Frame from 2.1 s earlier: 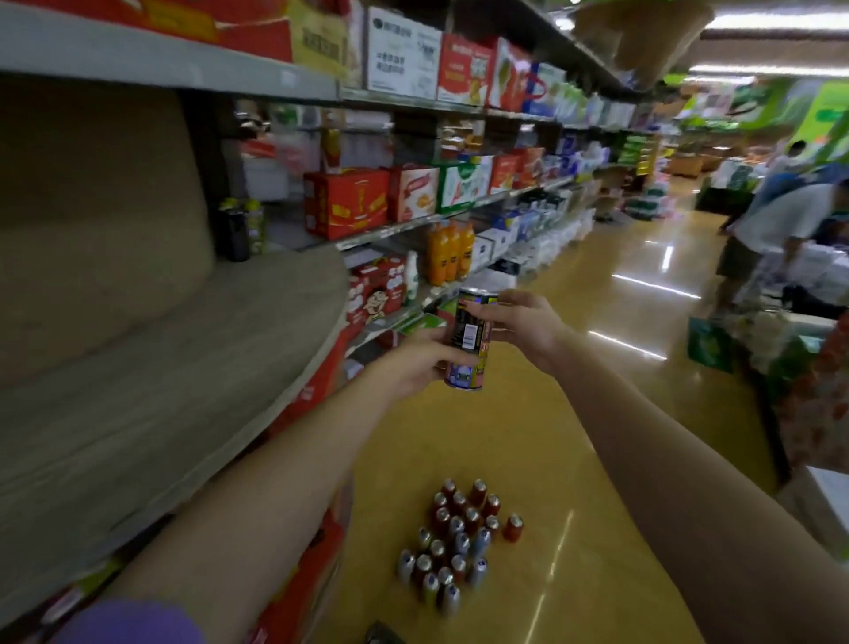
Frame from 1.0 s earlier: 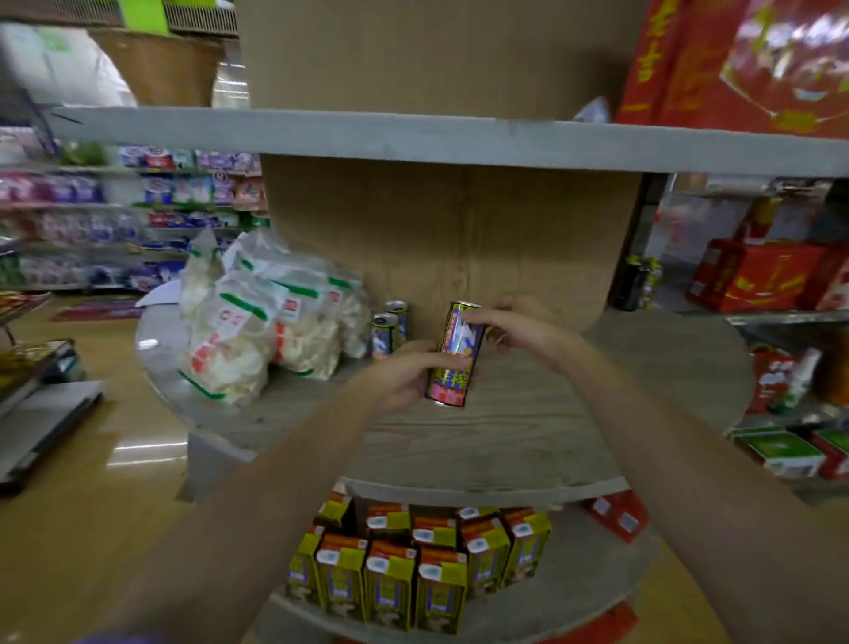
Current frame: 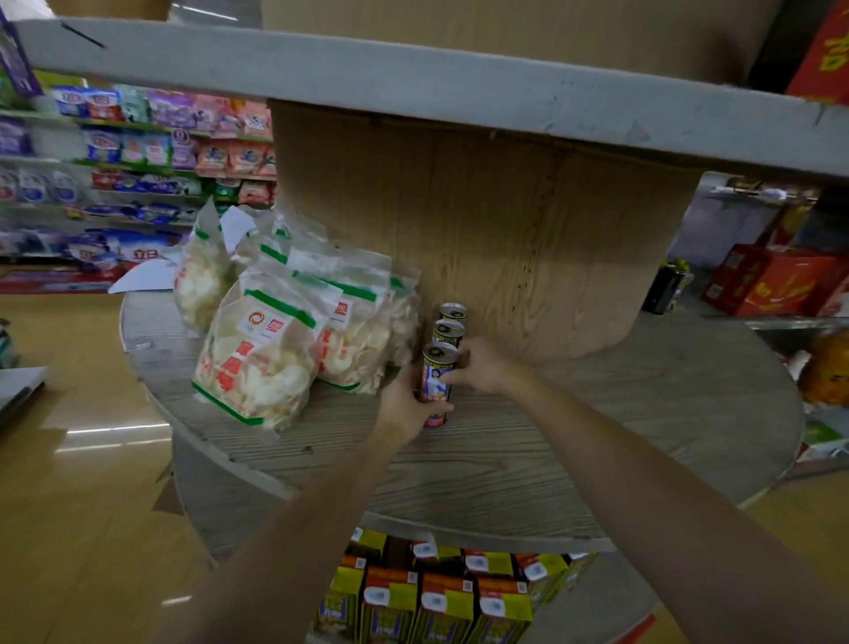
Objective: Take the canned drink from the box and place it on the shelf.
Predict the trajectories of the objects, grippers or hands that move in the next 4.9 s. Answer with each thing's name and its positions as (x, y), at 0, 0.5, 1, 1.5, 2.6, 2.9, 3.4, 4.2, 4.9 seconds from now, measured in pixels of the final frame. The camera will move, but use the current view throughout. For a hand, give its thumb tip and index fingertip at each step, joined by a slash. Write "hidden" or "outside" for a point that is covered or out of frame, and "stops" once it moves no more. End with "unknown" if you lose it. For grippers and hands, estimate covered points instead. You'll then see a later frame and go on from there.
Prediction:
left hand: (452, 414)/(430, 379) (448, 420)/(432, 385) (495, 439)/(503, 434) (791, 588)/(796, 583) outside outside outside outside outside
right hand: (439, 379)/(450, 373) (460, 386)/(465, 383) (566, 458)/(567, 456) outside/(844, 643) outside outside outside outside outside

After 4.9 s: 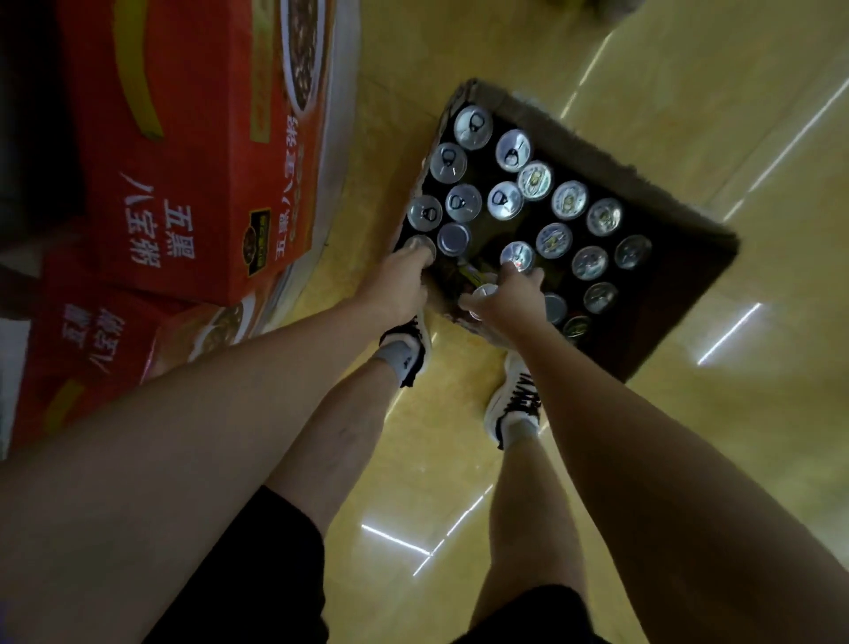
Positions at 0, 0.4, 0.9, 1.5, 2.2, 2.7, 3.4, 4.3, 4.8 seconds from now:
black drink can with colorful label: (478, 288) (504, 280) hidden hidden hidden hidden hidden hidden hidden
left hand: (420, 284)/(429, 257) (467, 334)/(453, 249) unknown
right hand: (461, 297)/(494, 280) (509, 293)/(540, 255) unknown

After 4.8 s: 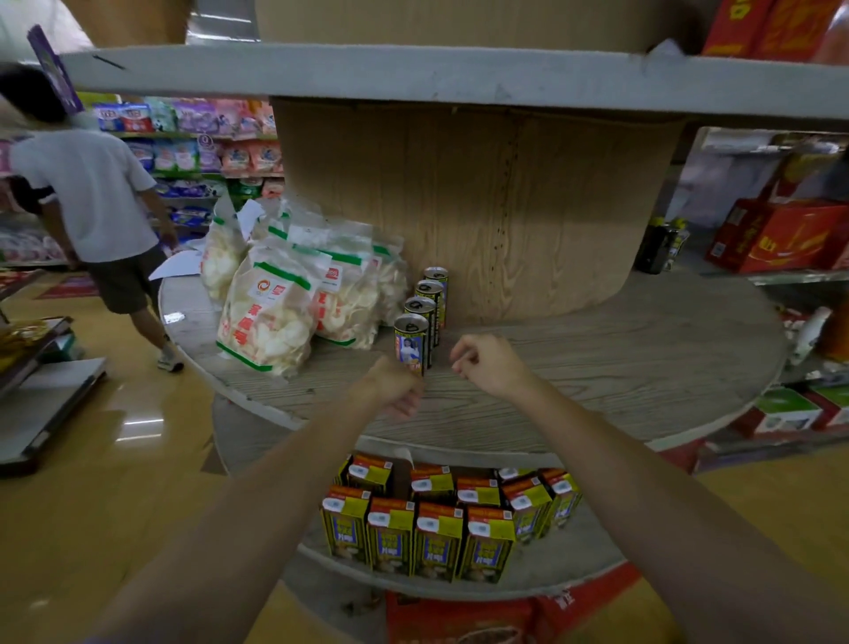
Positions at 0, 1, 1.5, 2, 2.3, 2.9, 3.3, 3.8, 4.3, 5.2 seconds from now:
black drink can with colorful label: outside outside outside outside outside outside outside outside outside (569, 354)
left hand: (423, 389)/(420, 394) (755, 628)/(755, 630) outside outside outside outside outside (847, 602)/outside outside (592, 378)/(572, 353)
right hand: (465, 364)/(453, 363) outside outside outside outside outside outside outside outside (576, 311)/(573, 320)

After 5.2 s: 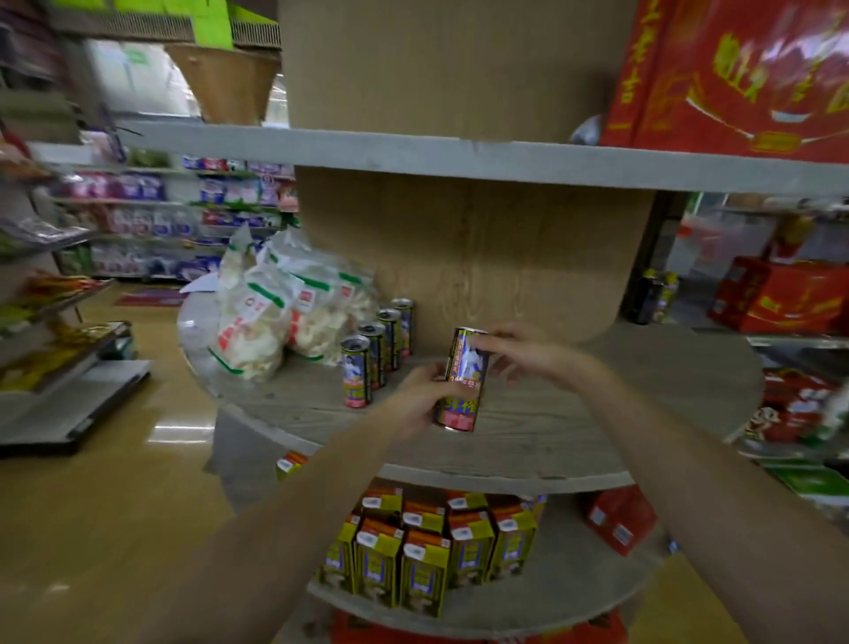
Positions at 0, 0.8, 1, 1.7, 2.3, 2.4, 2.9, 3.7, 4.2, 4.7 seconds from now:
black drink can with colorful label: (463, 380) (334, 384) (334, 390) (340, 389) stops
left hand: (478, 403)/(476, 381) (337, 403)/(337, 378) (338, 407)/(335, 381) (344, 407)/(340, 376) (335, 401)/(323, 411) (339, 408)/(330, 416) (468, 474)/(464, 470) outside outside outside
right hand: (467, 341)/(473, 350) (328, 358)/(352, 353) (324, 367)/(348, 365) (337, 368)/(348, 366) (344, 355)/(353, 362) (362, 355)/(369, 365) (491, 447)/(492, 442) outside outside outside

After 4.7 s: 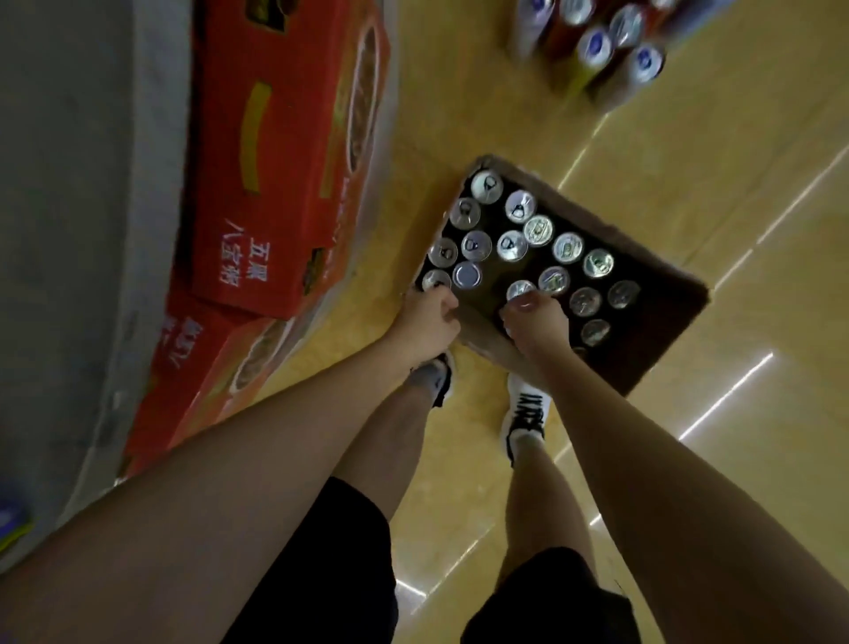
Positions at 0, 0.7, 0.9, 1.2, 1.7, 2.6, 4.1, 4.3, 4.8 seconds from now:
black drink can with colorful label: (466, 275) (461, 284) (474, 298) (494, 323) hidden hidden hidden hidden hidden
left hand: (453, 320)/(455, 308) (445, 292)/(446, 279) (441, 300)/(441, 286) (442, 327)/(444, 300) unknown
right hand: (509, 310)/(509, 314) (455, 272)/(470, 280) (472, 287)/(486, 292) (492, 315)/(512, 314) unknown

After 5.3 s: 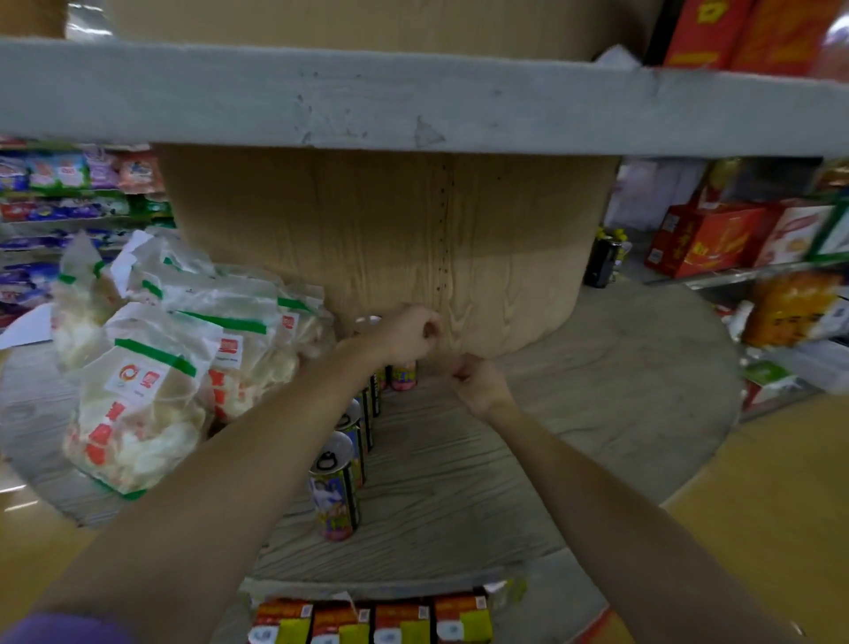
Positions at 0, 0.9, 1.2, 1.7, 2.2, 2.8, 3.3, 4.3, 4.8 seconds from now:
left hand: (436, 336)/(442, 335) (824, 628)/(818, 628) outside outside outside outside outside outside outside/(830, 640)
right hand: (451, 382)/(451, 379) outside outside outside outside outside outside outside outside

